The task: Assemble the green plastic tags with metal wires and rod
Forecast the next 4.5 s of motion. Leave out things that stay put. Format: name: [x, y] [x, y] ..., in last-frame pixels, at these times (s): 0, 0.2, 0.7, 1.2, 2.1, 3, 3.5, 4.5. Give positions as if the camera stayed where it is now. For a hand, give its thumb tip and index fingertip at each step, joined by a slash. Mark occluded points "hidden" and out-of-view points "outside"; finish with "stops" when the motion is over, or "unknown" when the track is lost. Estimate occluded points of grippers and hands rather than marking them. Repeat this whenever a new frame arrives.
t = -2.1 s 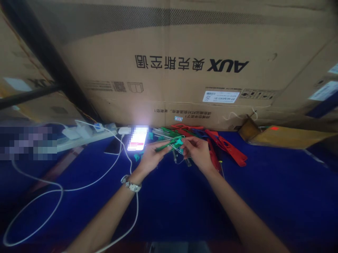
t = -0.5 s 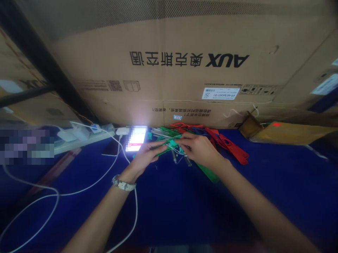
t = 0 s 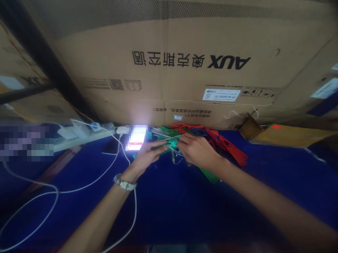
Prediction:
green plastic casing half with teal trigger: [166, 144] [167, 143] [172, 138] [171, 142] [167, 142] [165, 151] [167, 147] [169, 142]
left hand: [169, 147]/[168, 141] [170, 146]/[169, 139] [172, 145]/[171, 139] [172, 136]/[172, 144] [168, 136]/[168, 146] [168, 139]/[174, 146] [168, 138]/[171, 155] [166, 138]/[168, 152]
right hand: [182, 147]/[181, 151] [181, 143]/[179, 143] [179, 133]/[177, 136] [170, 134]/[171, 138] [168, 148]/[166, 140] [166, 140]/[172, 145] [167, 140]/[171, 146] [190, 159]/[184, 148]

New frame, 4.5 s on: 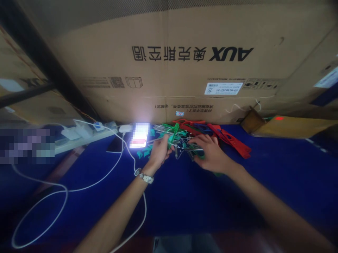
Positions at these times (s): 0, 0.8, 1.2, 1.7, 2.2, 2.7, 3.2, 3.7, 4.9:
silver metal rod with wires: [196, 149] [201, 126] [189, 113] [185, 112] [186, 111] [186, 110] [188, 109] [191, 110] [195, 114]
left hand: [169, 134]/[172, 148] [168, 135]/[173, 147] [167, 134]/[171, 148] [167, 134]/[169, 148] [168, 134]/[171, 147] [168, 135]/[171, 148] [170, 135]/[175, 147] [170, 133]/[175, 146] [172, 139]/[174, 141]
right hand: [194, 154]/[187, 143] [193, 140]/[187, 130] [182, 128]/[185, 118] [178, 123]/[184, 125] [178, 123]/[184, 125] [176, 120]/[184, 122] [178, 119]/[184, 122] [179, 120]/[187, 123] [180, 122]/[189, 124]

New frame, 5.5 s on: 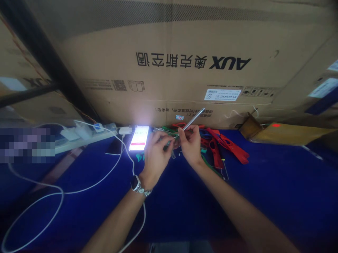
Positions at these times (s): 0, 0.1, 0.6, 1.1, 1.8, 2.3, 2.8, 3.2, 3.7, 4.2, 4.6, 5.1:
green plastic casing half with teal trigger: [170, 143] [169, 144] [171, 141] [170, 142] [171, 136] [176, 136] [175, 140] [175, 140] [174, 142] [171, 151] [171, 145] [172, 145]
silver metal rod with wires: [193, 119] [193, 120] [199, 120] [200, 121] [213, 121] [217, 122] [215, 122] [214, 123] [211, 123] [199, 122] [197, 122] [194, 125]
left hand: [172, 140]/[175, 140] [171, 139]/[174, 139] [169, 145]/[173, 145] [169, 143]/[168, 141] [184, 151]/[179, 143] [179, 152]/[180, 145] [170, 142]/[171, 139] [171, 143]/[169, 139] [169, 142]/[167, 140] [178, 143]/[177, 147] [177, 148]/[174, 150] [177, 149]/[175, 143]
right hand: [178, 128]/[187, 130] [177, 128]/[186, 131] [183, 125]/[193, 129] [183, 125]/[193, 129] [197, 120]/[204, 127] [201, 122]/[209, 129] [198, 123]/[206, 129] [197, 124]/[206, 130] [194, 125]/[204, 131] [182, 131]/[191, 133] [181, 132]/[189, 133] [180, 133]/[187, 134]

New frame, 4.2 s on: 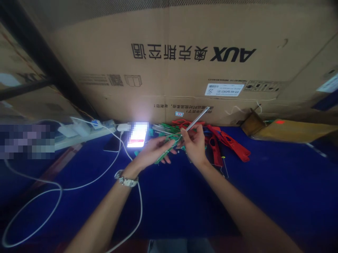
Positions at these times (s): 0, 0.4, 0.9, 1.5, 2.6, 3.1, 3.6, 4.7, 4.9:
green plastic casing half with teal trigger: [168, 148] [169, 143] [169, 143] [168, 150] [155, 164] [175, 170] [197, 166] [183, 163] [175, 162]
silver metal rod with wires: [198, 119] [196, 119] [193, 121] [194, 122] [179, 129] [200, 137] [231, 138] [211, 132] [198, 130]
green plastic casing cover half: hidden hidden hidden hidden hidden hidden hidden [177, 143] [167, 145]
left hand: [175, 140]/[175, 145] [175, 146]/[172, 147] [175, 147]/[173, 141] [174, 149]/[176, 138] [135, 157]/[137, 156] [161, 157]/[163, 157] [182, 150]/[185, 153] [165, 137]/[171, 139] [159, 136]/[167, 139]
right hand: [180, 128]/[189, 130] [178, 129]/[187, 131] [177, 130]/[185, 131] [178, 131]/[182, 132] [162, 141]/[170, 141] [185, 146]/[191, 146] [212, 145]/[217, 147] [195, 139]/[200, 141] [185, 137]/[189, 139]

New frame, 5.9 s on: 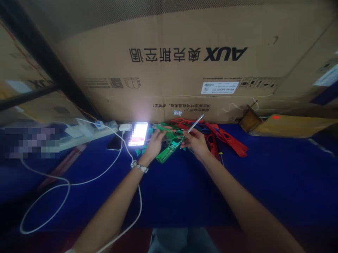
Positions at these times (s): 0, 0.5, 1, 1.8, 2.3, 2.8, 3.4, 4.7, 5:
green plastic casing half with teal trigger: [168, 150] [171, 147] [174, 146] [177, 142] [176, 142] [177, 140] [175, 140] stops
silver metal rod with wires: [194, 124] [198, 124] [199, 124] [200, 124] [202, 123] stops
green plastic casing cover half: [163, 130] [171, 127] [176, 135] [178, 139] [177, 140] [177, 137] [175, 138] stops
left hand: [167, 128]/[172, 129] [170, 132]/[172, 119] [171, 132]/[173, 127] [180, 146]/[180, 130] [176, 147]/[176, 131] [176, 143]/[173, 129] [177, 142]/[175, 128] [175, 144]/[175, 137] [174, 146]/[172, 142]
right hand: [179, 130]/[185, 132] [182, 128]/[187, 131] [184, 129]/[189, 131] [184, 128]/[189, 130] [186, 126]/[190, 130] [187, 124]/[190, 129] [183, 127]/[187, 129] stops

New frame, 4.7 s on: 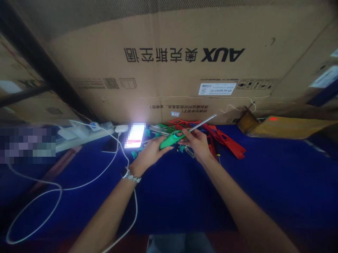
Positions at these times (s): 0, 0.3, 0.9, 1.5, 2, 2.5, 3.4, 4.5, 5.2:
green plastic casing half with teal trigger: [171, 142] [171, 143] [174, 144] [176, 139] [182, 151] [180, 156] [174, 142] [174, 143] [175, 147]
silver metal rod with wires: [202, 123] [201, 123] [199, 123] [195, 114] [172, 114] [155, 123] [153, 134] [142, 133] [150, 122]
green plastic casing cover half: [171, 140] [171, 141] [174, 142] [176, 137] [183, 150] [181, 154] [174, 141] [174, 141] [175, 145]
left hand: [173, 147]/[172, 139] [171, 148]/[169, 145] [168, 148]/[167, 146] [172, 148]/[173, 145] [166, 134]/[167, 140] [169, 134]/[174, 135] [168, 135]/[168, 139] [168, 142]/[168, 136] [166, 143]/[171, 133]
right hand: [181, 128]/[184, 131] [180, 130]/[183, 131] [179, 128]/[184, 133] [171, 136]/[173, 140] [176, 139]/[177, 146] [171, 146]/[172, 155] [173, 144]/[175, 145] [174, 147]/[174, 142] [173, 140]/[174, 145]

